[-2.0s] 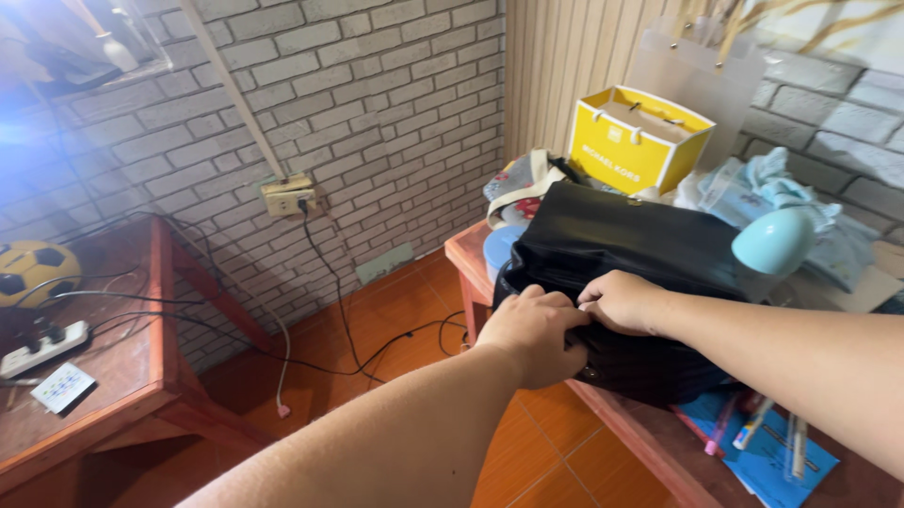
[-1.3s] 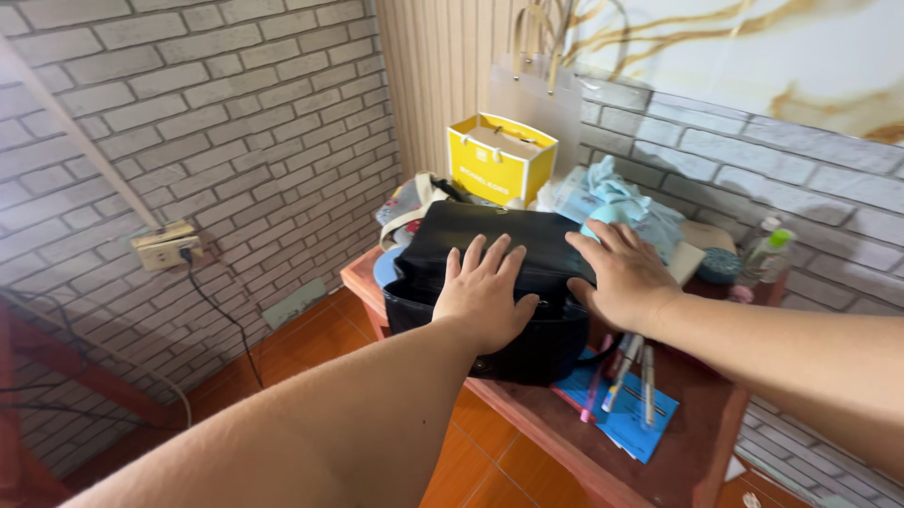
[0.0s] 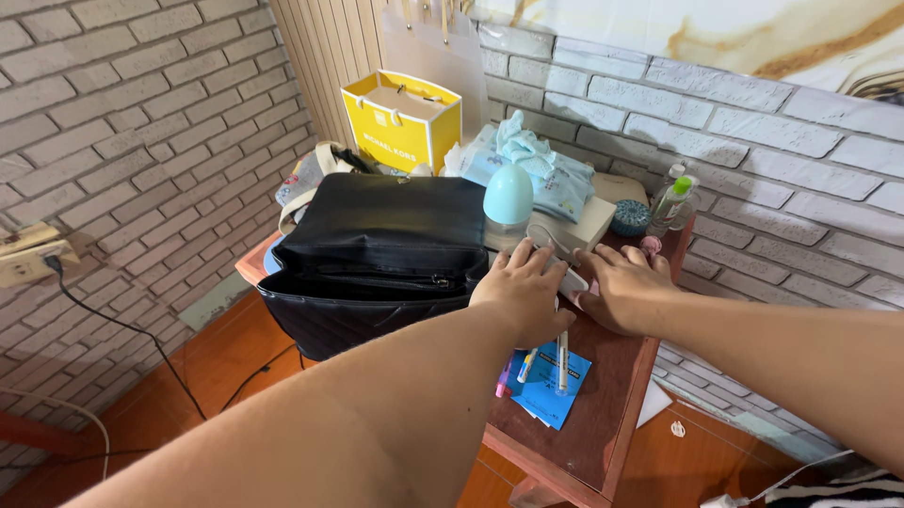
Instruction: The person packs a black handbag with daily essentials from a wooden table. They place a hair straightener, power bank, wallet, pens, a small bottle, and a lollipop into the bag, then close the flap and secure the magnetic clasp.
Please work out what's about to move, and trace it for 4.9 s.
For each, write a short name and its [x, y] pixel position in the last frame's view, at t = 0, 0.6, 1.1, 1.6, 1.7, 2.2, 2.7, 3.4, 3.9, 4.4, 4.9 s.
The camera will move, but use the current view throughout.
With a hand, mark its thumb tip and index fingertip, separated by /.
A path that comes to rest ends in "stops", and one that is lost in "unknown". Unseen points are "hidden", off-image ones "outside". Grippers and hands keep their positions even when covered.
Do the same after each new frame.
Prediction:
black handbag: [381, 261] [381, 261] [381, 261] [381, 261] [381, 261] [381, 261] [381, 261] [381, 261] [381, 261] [381, 261] [384, 286]
white power bank with cable: [569, 279] [569, 279] [558, 275] [576, 248] [583, 232] [494, 203] [349, 246] [275, 262] [273, 281] [319, 310] [284, 349]
left hand: [573, 317]/[561, 259] [560, 337]/[558, 298] [558, 331]/[557, 290] [559, 317]/[558, 273] [571, 295]/[555, 261] [480, 157]/[442, 158] [371, 179]/[376, 191] [326, 218]/[288, 217] [325, 240]/[297, 233] [343, 340]/[330, 323] [330, 368]/[335, 343]
right hand: [575, 300]/[582, 251] [569, 314]/[557, 280] [571, 314]/[558, 301] [595, 245]/[595, 244] [602, 228]/[604, 230] [530, 211]/[542, 183] [438, 237]/[411, 198] [386, 250]/[367, 220] [363, 279]/[368, 246] [391, 308]/[398, 286] [383, 336]/[385, 326]

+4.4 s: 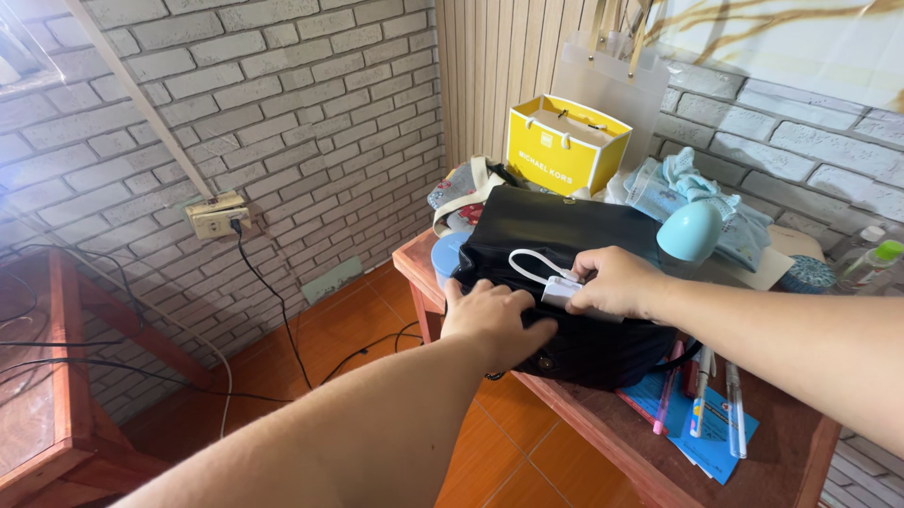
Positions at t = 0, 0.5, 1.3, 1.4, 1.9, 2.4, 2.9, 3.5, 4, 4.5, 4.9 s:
black handbag: [572, 275] [565, 288] [558, 292] [560, 291] [578, 280] stops
white power bank with cable: [571, 295] [549, 322] hidden hidden hidden hidden hidden hidden hidden hidden hidden
left hand: [549, 328]/[523, 312] [525, 352]/[524, 331] [520, 351]/[518, 333] [520, 348]/[516, 330] [581, 317]/[570, 270] [762, 306]/[745, 210] [858, 353]/[845, 255] [840, 399]/[814, 318] [811, 424]/[782, 357] [795, 425]/[778, 358] [808, 411]/[799, 335]
right hand: [571, 309]/[575, 291] [562, 335]/[560, 325] [576, 337]/[570, 332] [573, 333]/[569, 330] [653, 278]/[647, 256] [793, 299]/[832, 217] [882, 337]/outside [839, 390]/[856, 323] [809, 405]/[804, 349] [807, 415]/[805, 381] [831, 399]/[827, 369]

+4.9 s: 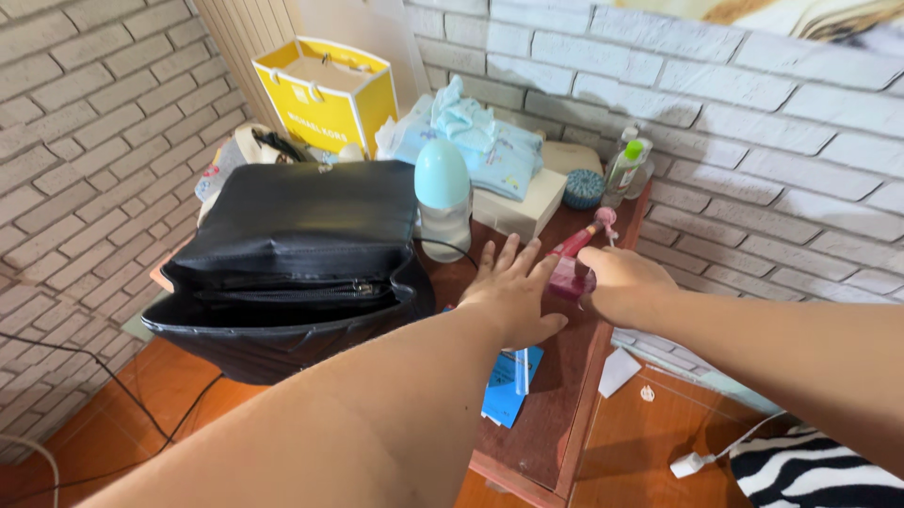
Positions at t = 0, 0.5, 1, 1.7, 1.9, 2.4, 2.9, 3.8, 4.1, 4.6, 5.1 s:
black handbag: [297, 271] [297, 271] [297, 271] [297, 271] [297, 271] [300, 301] [303, 288] [295, 285] [299, 280] stops
pink wallet: [569, 277] [547, 189] [322, 202] [245, 285] [261, 302] [279, 313] [277, 306] [298, 317] [304, 333] hidden hidden
left hand: [560, 326]/[552, 250] [536, 248]/[527, 154] [284, 280]/[251, 160] [204, 352]/[172, 245] [210, 370]/[188, 272] [195, 351]/[191, 324] [206, 339]/[180, 317] [202, 423]/[214, 384] [202, 398]/[215, 374] [200, 385]/[204, 354] [220, 340]/[213, 277]
right hand: [586, 305]/[584, 275] [561, 219]/[565, 185] [330, 235]/[332, 185] [242, 312]/[245, 271] [250, 320]/[247, 294] [263, 316]/[253, 312] [260, 325]/[271, 310] [306, 333]/[300, 314] [317, 344]/[309, 312] [305, 323]/[309, 316] [301, 279]/[304, 256]

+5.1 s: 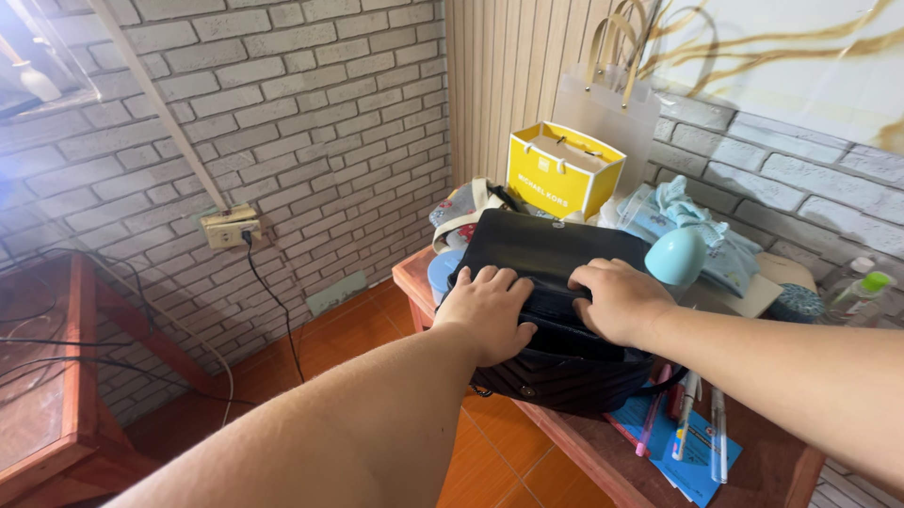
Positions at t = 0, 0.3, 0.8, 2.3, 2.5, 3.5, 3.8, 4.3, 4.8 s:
pink cosmetic tube: hidden hidden hidden [841, 342] [841, 342] [831, 362] [854, 337] [843, 267] [620, 247]
left hand: [532, 331]/[526, 285] [564, 329]/[557, 249] [621, 338]/[626, 247] [848, 381]/[831, 312] [821, 389]/[803, 323] [795, 396]/[774, 337] [815, 382]/[793, 315] [770, 314]/[758, 241] [578, 251]/[563, 254]
right hand: [578, 305]/[576, 289] [581, 315]/[597, 232] [630, 314]/[660, 233] [817, 380]/[815, 322] [802, 384]/[791, 334] [809, 379]/[771, 355] [818, 355]/[793, 333] [749, 286]/[759, 262] [600, 244]/[594, 245]

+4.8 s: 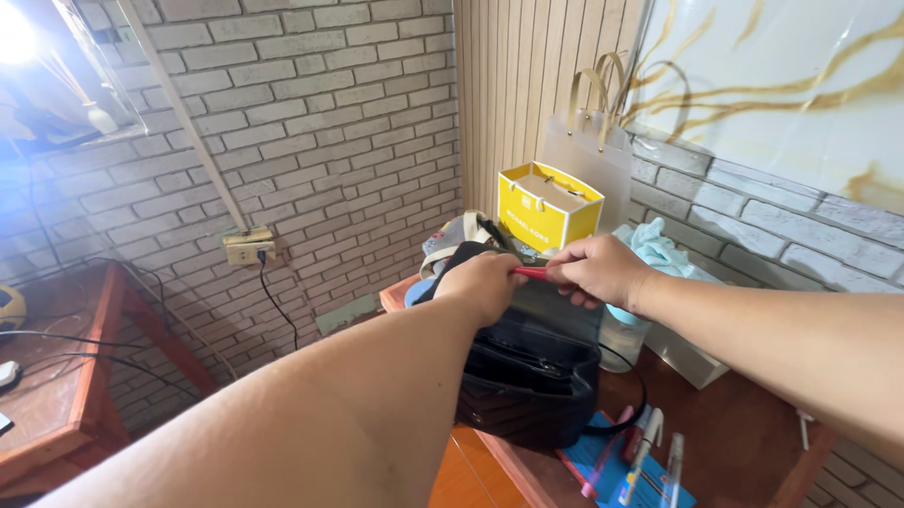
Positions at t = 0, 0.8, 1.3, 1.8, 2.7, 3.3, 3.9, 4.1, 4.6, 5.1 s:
black handbag: [530, 353] [530, 353] [511, 337] [503, 336] [522, 351] stops
pink cosmetic tube: [534, 272] [464, 309] [462, 335] hidden hidden hidden hidden hidden hidden hidden
left hand: [524, 277]/[516, 279] [472, 320]/[462, 313] [457, 377]/[453, 365] [458, 381]/[453, 365] [527, 358]/[519, 308] [640, 399]/[612, 320] outside/[656, 427] outside/[658, 454] [642, 507]/[600, 430] [625, 497]/[592, 430]
right hand: [548, 272]/[547, 273] [514, 320]/[520, 319] [506, 347]/[525, 339] [522, 363]/[525, 363] [594, 331]/[598, 283] [683, 366]/[693, 297] [679, 459]/[692, 392] [666, 464]/[676, 400] [638, 449]/[645, 398] [626, 452]/[633, 416]

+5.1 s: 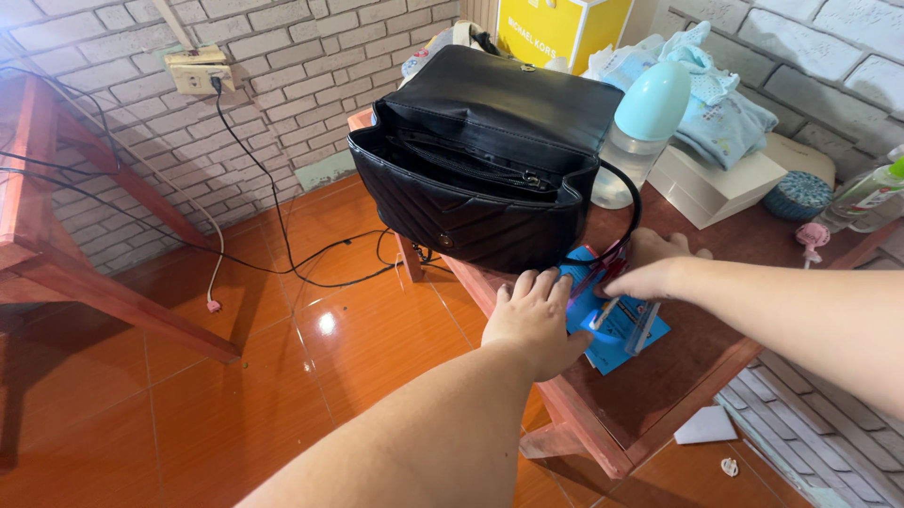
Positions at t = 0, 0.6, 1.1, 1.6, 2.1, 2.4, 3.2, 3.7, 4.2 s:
small red lip tint bottle: [614, 268] [624, 267] [691, 224] [814, 134] [888, 42] [756, 29] outside [478, 78] [479, 124]
left hand: [588, 339]/[563, 273] [585, 345]/[565, 278] [577, 328]/[570, 289] [646, 233]/[629, 230] [662, 183]/[630, 99] [590, 157]/[550, 62] [512, 81]/[520, 38] [481, 92]/[485, 97] [483, 151]/[480, 138]
right hand: [598, 299]/[612, 265] [608, 296]/[639, 254] [653, 252]/[707, 205] [718, 170]/[808, 109] [720, 124]/[837, 22] [643, 118]/[745, 18] [487, 66]/[565, 27] [531, 141]/[536, 109] [531, 175]/[536, 162]

